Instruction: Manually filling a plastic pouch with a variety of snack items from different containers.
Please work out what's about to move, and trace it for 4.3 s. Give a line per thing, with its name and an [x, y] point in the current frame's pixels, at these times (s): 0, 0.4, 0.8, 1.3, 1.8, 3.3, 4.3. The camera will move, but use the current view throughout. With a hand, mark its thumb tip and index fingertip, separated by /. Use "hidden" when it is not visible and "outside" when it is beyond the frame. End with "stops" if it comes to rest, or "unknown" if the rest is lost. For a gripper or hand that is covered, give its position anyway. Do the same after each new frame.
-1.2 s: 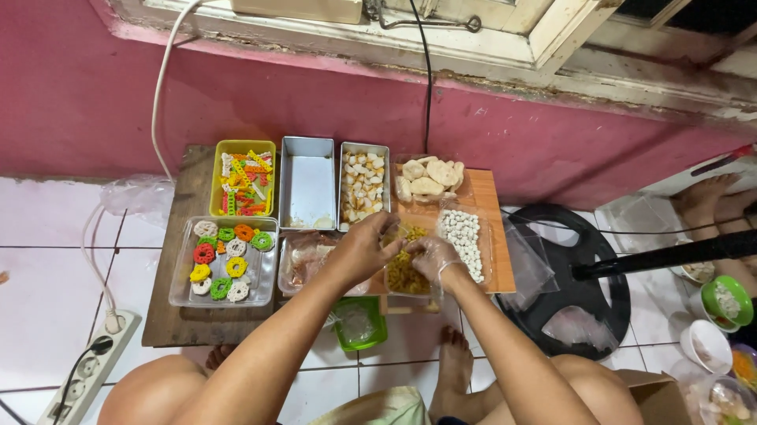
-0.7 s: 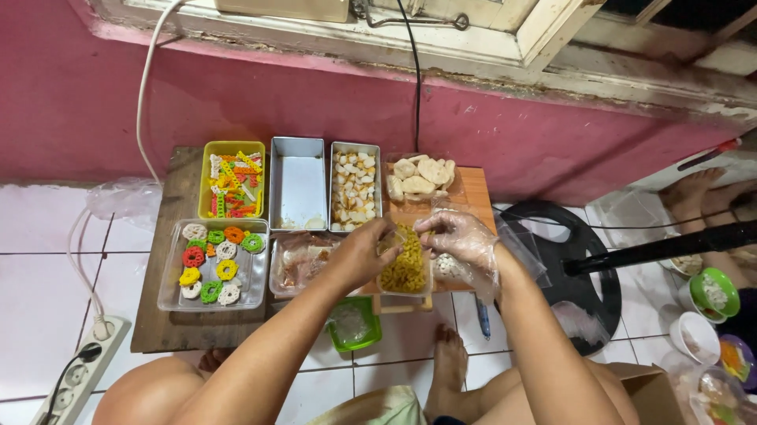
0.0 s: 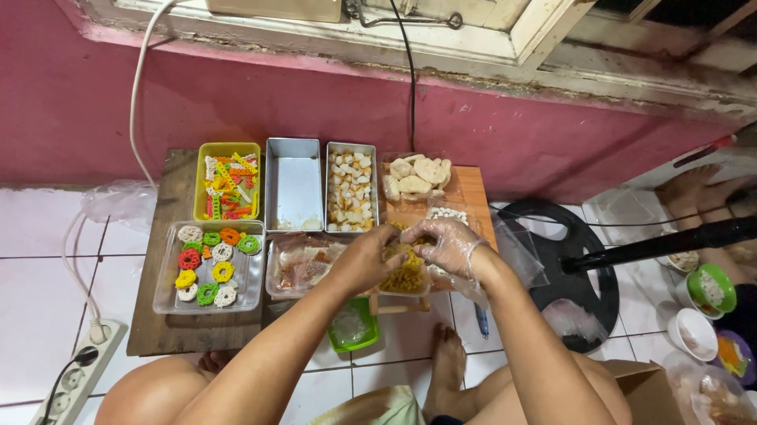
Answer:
small clear plastic pouch: [396, 250] [397, 253] [398, 251] [398, 251] [398, 251] [397, 247] [397, 229]
left hand: [400, 261]/[398, 238] [401, 261]/[400, 239] [401, 261]/[401, 239] [404, 261]/[403, 236] [404, 260]/[400, 237] [406, 254]/[403, 232] [403, 211]/[406, 198]
right hand: [420, 247]/[410, 238] [418, 255]/[409, 249] [419, 248]/[409, 235] [419, 243]/[413, 231] [417, 240]/[411, 232] [428, 237]/[420, 228] [408, 223]/[407, 216]

